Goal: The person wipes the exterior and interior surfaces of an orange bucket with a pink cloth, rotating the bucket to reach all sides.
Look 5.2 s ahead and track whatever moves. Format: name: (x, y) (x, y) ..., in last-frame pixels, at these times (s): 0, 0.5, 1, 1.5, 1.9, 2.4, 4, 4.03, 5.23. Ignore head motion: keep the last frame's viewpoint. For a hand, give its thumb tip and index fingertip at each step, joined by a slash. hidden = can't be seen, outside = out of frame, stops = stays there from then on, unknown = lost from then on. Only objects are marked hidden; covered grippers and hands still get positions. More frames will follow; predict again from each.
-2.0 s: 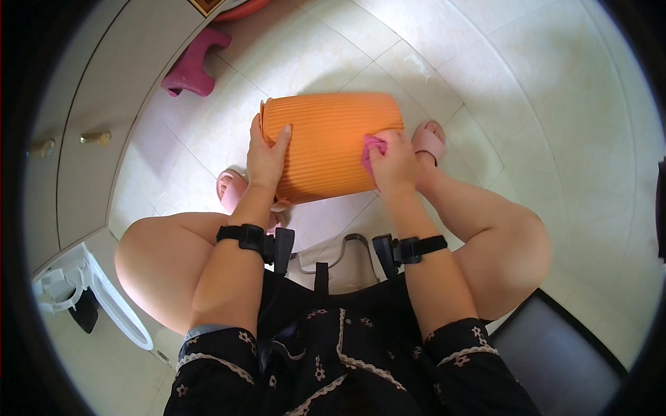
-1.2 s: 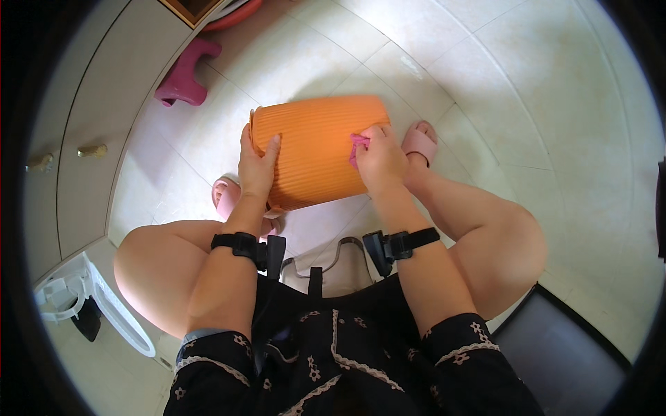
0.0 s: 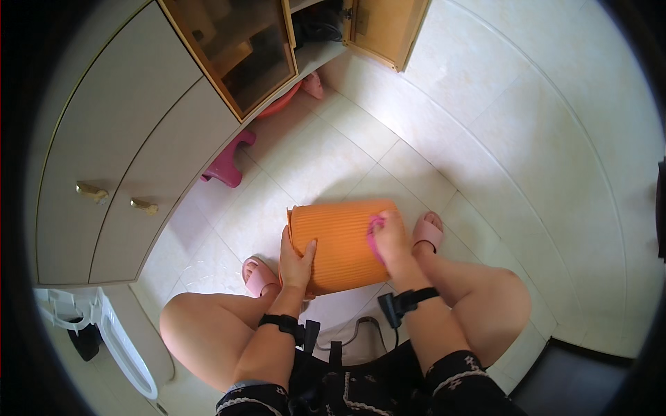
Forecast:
orange ribbed bucket: (344, 248) (349, 249) (349, 254) (349, 256) (357, 259) (362, 255) (373, 250) stops
pink cloth: (374, 235) (347, 247) (371, 228) (382, 225) (330, 223) (326, 255) (363, 259) stops
left hand: (313, 242)/(291, 225) (313, 259)/(289, 239) (321, 263)/(296, 244) (328, 262)/(303, 241) (331, 267)/(305, 245) (312, 247)/(315, 234) (339, 233)/(323, 218) (338, 233)/(322, 218) (330, 237)/(318, 222)
right hand: (371, 220)/(372, 220) (308, 245)/(305, 237) (353, 223)/(353, 217) (382, 217)/(381, 207) (329, 238)/(323, 220) (326, 267)/(318, 253) (433, 247)/(439, 219) (439, 255)/(445, 227) (486, 267)/(502, 239)

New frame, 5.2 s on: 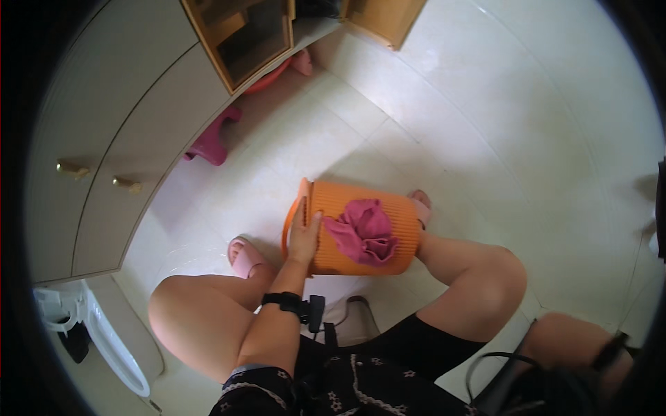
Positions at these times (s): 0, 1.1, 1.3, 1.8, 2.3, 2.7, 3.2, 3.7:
orange ribbed bucket: (358, 228) (362, 230) (362, 227) (365, 225) (362, 227) (363, 222) (362, 227) (319, 219)
pink cloth: (363, 232) (345, 218) (380, 231) (347, 221) (333, 212) (375, 216) (408, 232) (366, 200)
left hand: (319, 213)/(305, 198) (314, 209)/(308, 195) (317, 207)/(307, 194) (307, 206)/(312, 199) (317, 217)/(308, 200) (315, 202)/(309, 189) (318, 202)/(311, 189) (268, 213)/(260, 192)
right hand: (486, 240)/(499, 214) (329, 236)/(329, 205) (371, 227)/(385, 201) (342, 217)/(339, 192) (327, 214)/(323, 191) (352, 226)/(369, 197) (398, 237)/(409, 211) (354, 218)/(357, 193)

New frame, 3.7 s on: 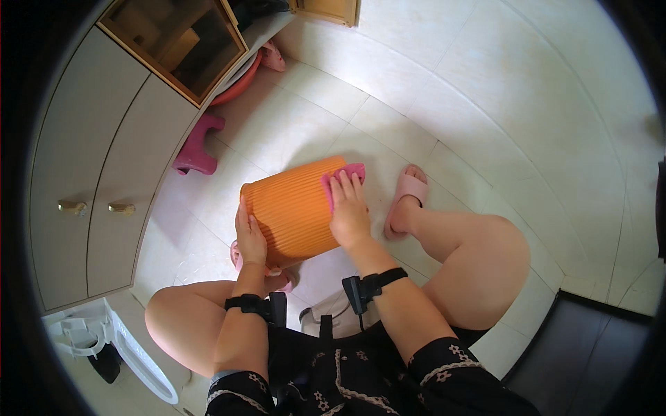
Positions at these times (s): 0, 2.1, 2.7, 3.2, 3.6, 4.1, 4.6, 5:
orange ribbed bucket: (302, 211) (307, 204) (310, 205) (311, 203) stops
pink cloth: (339, 185) (306, 220) (343, 208) (339, 215) (344, 212) (331, 214) (329, 225) (339, 220)
left hand: (251, 214)/(241, 196) (259, 203)/(253, 193) stops
right hand: (333, 205)/(331, 180) (317, 237)/(305, 220) (348, 227)/(346, 199) (342, 234)/(339, 209) (350, 230)/(344, 204) (339, 233)/(331, 208) (338, 239)/(330, 217) (346, 233)/(343, 208)

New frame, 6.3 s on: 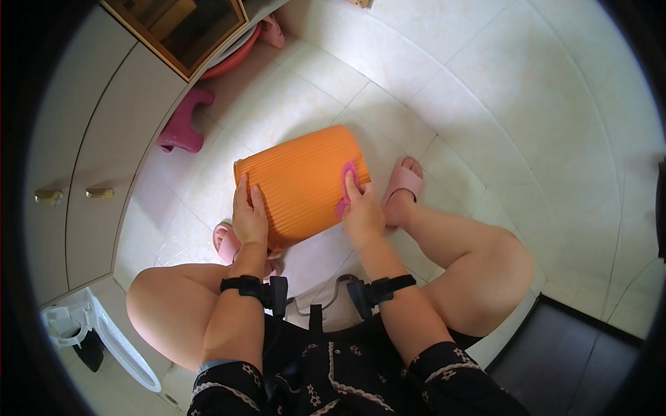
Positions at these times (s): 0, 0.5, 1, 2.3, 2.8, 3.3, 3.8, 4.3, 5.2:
pink cloth: (347, 187) (329, 199) (337, 198) (347, 195) (350, 215) (340, 187) (341, 184) (334, 181) (326, 205)
right hand: (352, 203)/(348, 172) (335, 215)/(328, 183) (345, 207)/(340, 177) (352, 205)/(350, 171) (362, 196)/(351, 184) (365, 180)/(391, 155) (345, 181)/(351, 164) (332, 198)/(352, 154) (326, 217)/(323, 191)

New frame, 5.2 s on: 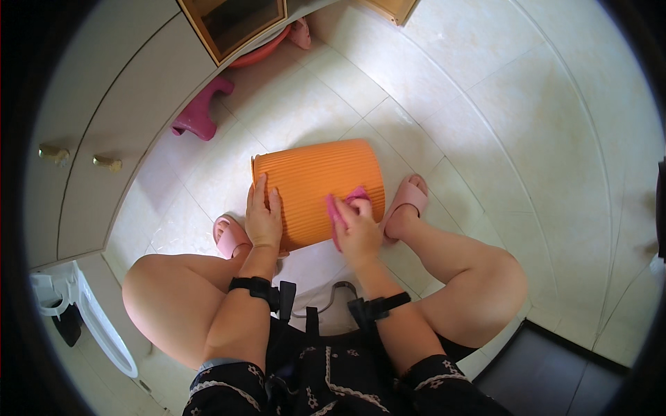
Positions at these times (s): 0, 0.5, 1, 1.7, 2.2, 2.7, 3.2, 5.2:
orange ribbed bucket: (316, 193) (316, 193) (320, 193) (321, 209) (324, 209) (327, 208) stops
pink cloth: (340, 210) (344, 207) (321, 221) (299, 220) (313, 201) (327, 197) (339, 194) (412, 192)
left hand: (274, 189)/(264, 173) (273, 190)/(264, 174) (274, 190)/(266, 175) (278, 211)/(269, 210) (275, 208)/(275, 190) (279, 205)/(277, 192) (279, 204)/(277, 191) (277, 199)/(274, 187)
right hand: (338, 222)/(340, 196) (348, 212)/(354, 199) (325, 228)/(326, 216) (304, 224)/(308, 216) (320, 204)/(329, 201) (334, 197)/(342, 198) (343, 194)/(352, 186) (397, 193)/(406, 183)

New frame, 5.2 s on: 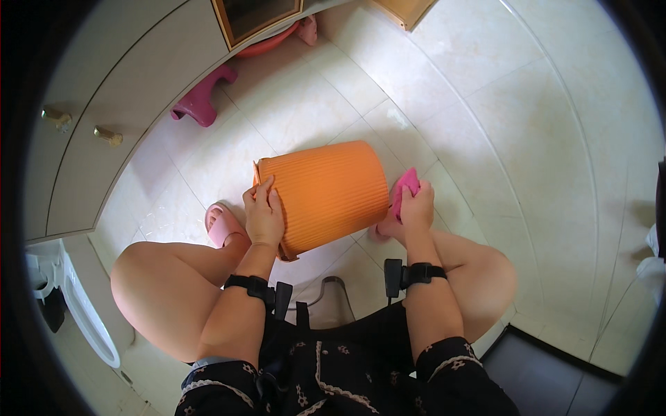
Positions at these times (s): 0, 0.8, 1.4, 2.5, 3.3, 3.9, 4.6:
pink cloth: (405, 190) (348, 178) (328, 197) (326, 193) (320, 195) (319, 191) (341, 183)
left hand: (273, 189)/(271, 177) (276, 200)/(272, 185) stops
right hand: (390, 191)/(400, 181) (354, 191)/(348, 180) (322, 201)/(311, 194) (329, 200)/(320, 192) (320, 201)/(311, 196) (325, 201)/(314, 193) (350, 185)/(339, 179)

